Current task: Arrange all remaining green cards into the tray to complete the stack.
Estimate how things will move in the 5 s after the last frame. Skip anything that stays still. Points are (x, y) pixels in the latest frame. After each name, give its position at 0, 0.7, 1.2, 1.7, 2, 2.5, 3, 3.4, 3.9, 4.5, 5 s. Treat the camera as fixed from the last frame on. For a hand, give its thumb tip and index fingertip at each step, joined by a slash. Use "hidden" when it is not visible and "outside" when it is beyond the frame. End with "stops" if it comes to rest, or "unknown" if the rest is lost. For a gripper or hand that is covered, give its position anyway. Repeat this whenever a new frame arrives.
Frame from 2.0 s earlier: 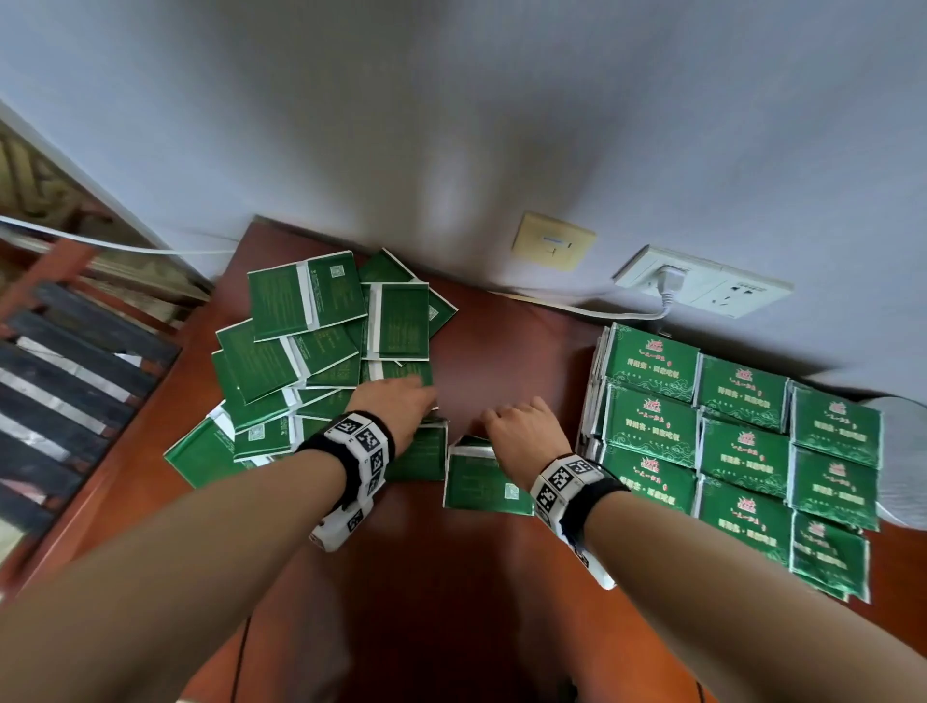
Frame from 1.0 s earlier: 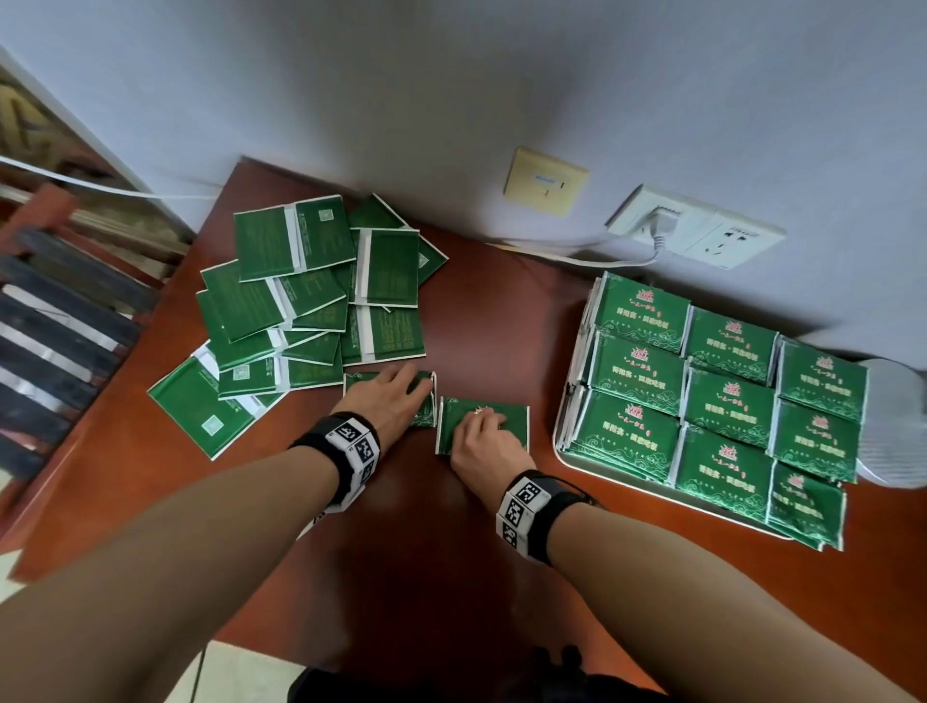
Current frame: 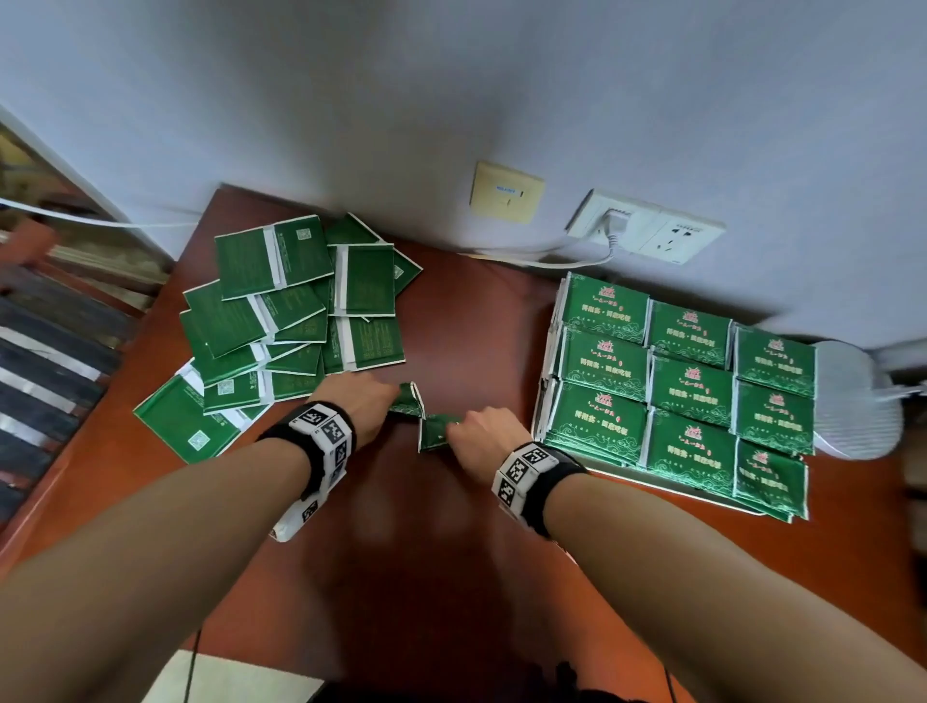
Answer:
green card packet: (388, 400) (594, 298) (722, 334) (705, 335) (700, 335) stops
green card packet: (452, 432) (634, 349) (787, 453) (753, 471) (749, 474) (751, 475) (764, 473) (775, 471) stops
green card packet: (355, 342) (355, 342) (355, 342) (355, 342) (355, 342) (355, 342) (355, 342) (355, 342) (355, 342) (380, 345) (407, 389)
left hand: (378, 399)/(388, 396) (613, 305)/(615, 297) (750, 345)/(758, 329) (733, 335)/(747, 323) (715, 336)/(741, 325) (743, 362)/(732, 334) (684, 344)/(661, 315) (469, 335)/(454, 308) (304, 383)/(307, 330) (321, 420)/(328, 392) (328, 438)/(339, 398)
right hand: (462, 427)/(464, 434) (669, 392)/(652, 360) (815, 513)/(814, 478) (787, 510)/(766, 464) (766, 518)/(755, 467) (761, 520)/(756, 467) (752, 442)/(734, 420) (568, 387)/(555, 359) (398, 368)/(392, 335) (388, 399)/(361, 350) (421, 416)/(391, 394)

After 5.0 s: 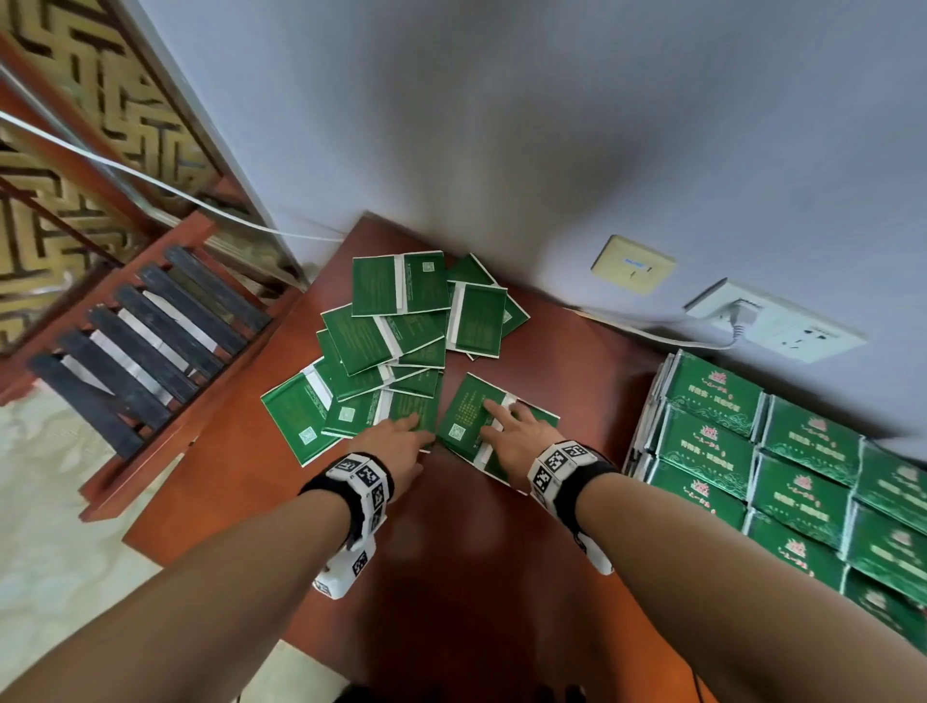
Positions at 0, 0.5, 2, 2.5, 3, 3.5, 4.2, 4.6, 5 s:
green card packet: (384, 406) (402, 431) (410, 479) (420, 485) (424, 490) (406, 483) (426, 472) (513, 396) (727, 354)
green card packet: (495, 431) (489, 456) (493, 455) (508, 478) (509, 482) (509, 484) (498, 474) (550, 396) (770, 378)
left hand: (421, 462)/(435, 426) (393, 473)/(419, 455) (406, 452)/(416, 418) (412, 434)/(433, 424) (425, 514)/(439, 461) (419, 503)/(440, 468) (405, 509)/(427, 482) (510, 397)/(511, 393) (754, 377)/(740, 365)
right hand: (509, 461)/(482, 433) (503, 469)/(493, 450) (496, 413)/(491, 397) (516, 454)/(521, 453) (518, 493)/(509, 474) (508, 491)/(502, 468) (504, 479)/(499, 479) (562, 416)/(561, 406) (808, 426)/(807, 390)

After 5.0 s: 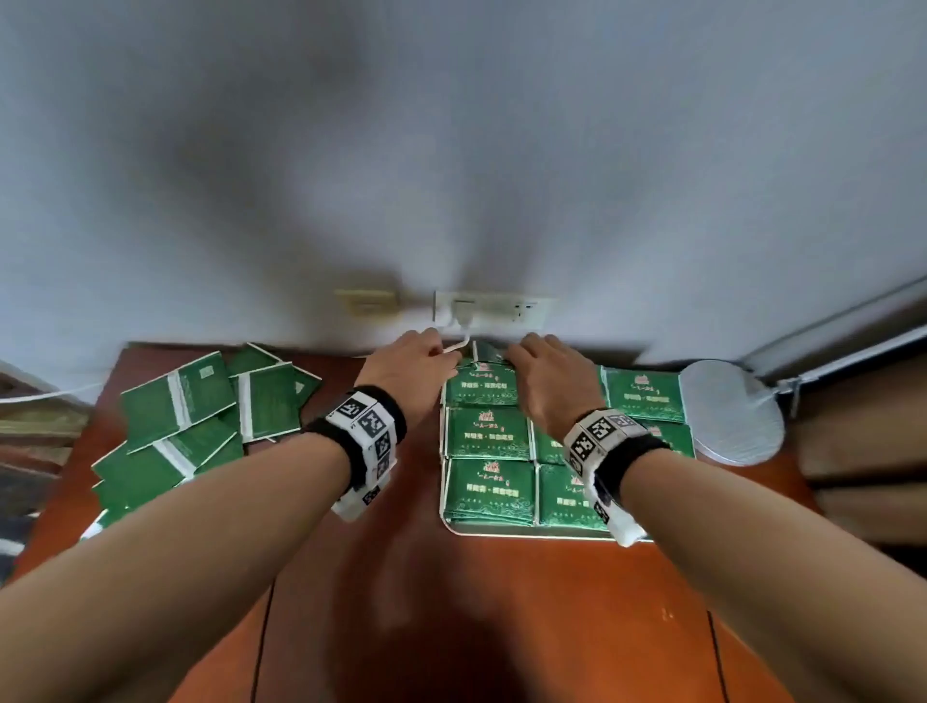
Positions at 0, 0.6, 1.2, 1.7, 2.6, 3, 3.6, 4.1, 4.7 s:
green card packet: (446, 352) (490, 376) stops
green card packet: (500, 355) (559, 387) (560, 389) (562, 389) (572, 385) stops
green card packet: (178, 399) (178, 399) (178, 399) (178, 399) (178, 399) (178, 399) (187, 410) (220, 445) (280, 561)
green card packet: (258, 403) (258, 403) (258, 403) (258, 403) (258, 403) (258, 403) (277, 412) (308, 452) (382, 543)
left hand: (458, 365)/(456, 358) (510, 386)/(507, 383) (500, 401)/(516, 381) (505, 399)/(518, 376) (259, 486)/(251, 449) (189, 508)/(176, 453) (208, 464)/(196, 398) (222, 464)/(241, 460) (254, 557)/(274, 566)
right hand: (521, 385)/(507, 358) (574, 412)/(560, 391) (566, 411)/(561, 399) (566, 409)/(560, 396) (307, 455)/(301, 438) (262, 441)/(255, 422) (289, 438)/(262, 400) (307, 472)/(309, 449) (373, 512)/(370, 509)

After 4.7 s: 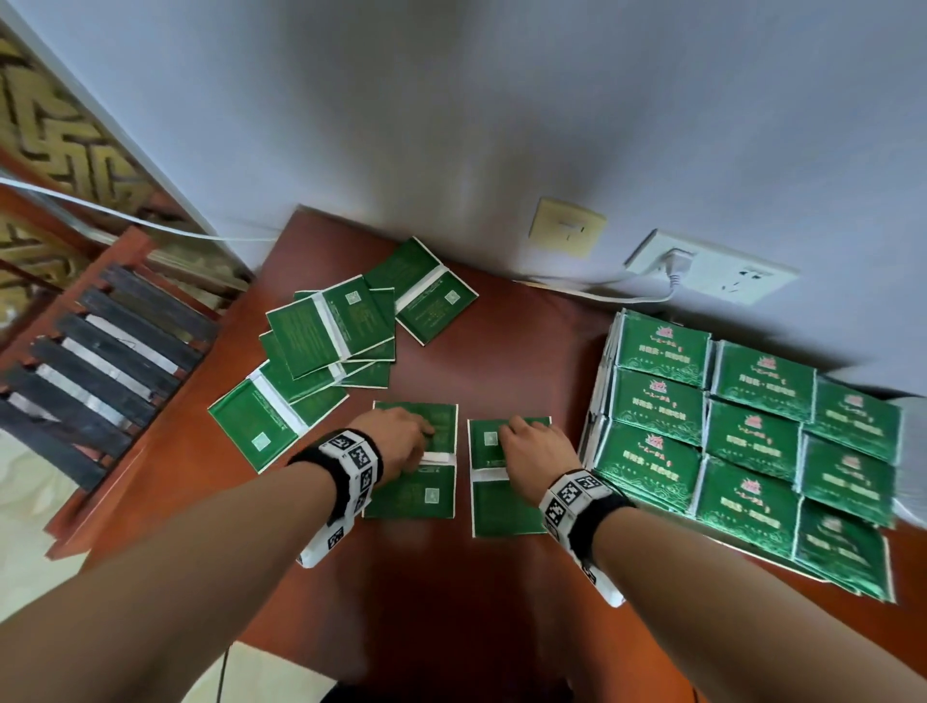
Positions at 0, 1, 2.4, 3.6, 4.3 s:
green card packet: (413, 459) (412, 472) (416, 466) (628, 341) (678, 349)
green card packet: (510, 475) (515, 482) (515, 466) (656, 374) (754, 443)
left hand: (396, 450)/(410, 463) (417, 449)/(418, 419) (425, 488)/(427, 481) (631, 348)/(631, 340) (662, 345)/(691, 342)
right hand: (515, 445)/(508, 440) (514, 441)/(498, 416) (505, 485)/(508, 491) (691, 419)/(676, 387) (766, 484)/(772, 460)

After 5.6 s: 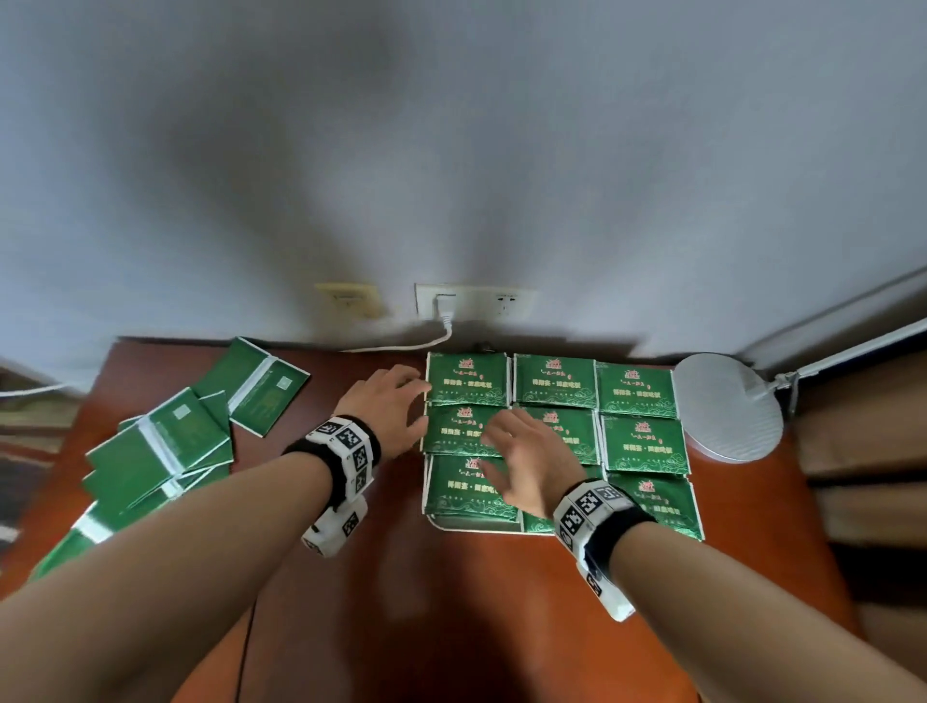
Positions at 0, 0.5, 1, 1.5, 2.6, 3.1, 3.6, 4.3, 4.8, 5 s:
green card packet: (159, 446) (159, 446) (146, 442) (214, 480) (255, 565) (253, 565) (259, 567) (255, 569) (266, 567) (266, 566)
green card packet: (251, 386) (251, 386) (242, 384) (304, 436) (356, 532) (350, 533) (355, 531) (334, 551) (354, 546) (357, 546)
left hand: (428, 415)/(429, 383) (219, 470)/(219, 433) (184, 487)/(193, 425) (215, 514)/(255, 484) (262, 564)/(297, 531) (244, 541)/(269, 493) (251, 549)/(254, 515) (239, 539)/(258, 517) (277, 603)/(288, 540) (269, 589)/(288, 540)
right hand: (479, 464)/(484, 446) (286, 477)/(287, 452) (262, 444)/(239, 405) (290, 478)/(286, 455) (353, 544)/(341, 517) (340, 500)/(340, 505) (348, 505)/(327, 479) (331, 525)/(321, 505) (357, 575)/(375, 566) (350, 568)/(368, 548)

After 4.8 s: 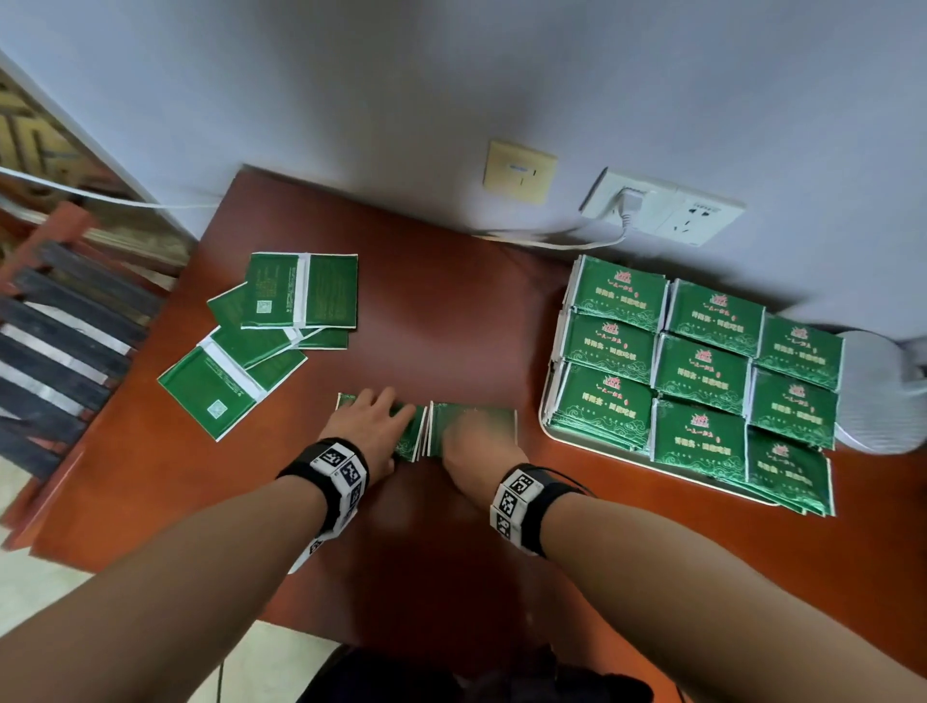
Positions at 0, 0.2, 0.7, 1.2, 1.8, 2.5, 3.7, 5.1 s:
green card packet: (384, 428) (383, 426) (384, 422) (484, 322) (746, 449) (713, 444) (727, 446) hidden
green card packet: (474, 431) (474, 432) (473, 430) (531, 353) (846, 473) (815, 480) (854, 486) hidden
left hand: (393, 462)/(407, 408) (385, 448)/(406, 408) (374, 453)/(392, 422) (473, 352)/(478, 323) (743, 450)/(770, 431) (729, 477)/(745, 435) (737, 472)/(731, 413) (240, 392)/(260, 325)
right hand: (473, 458)/(485, 454) (464, 450)/(477, 437) (460, 439)/(466, 450) (531, 394)/(537, 379) (819, 525)/(820, 471) (792, 523)/(781, 474) (780, 476)/(775, 469) (338, 350)/(318, 302)

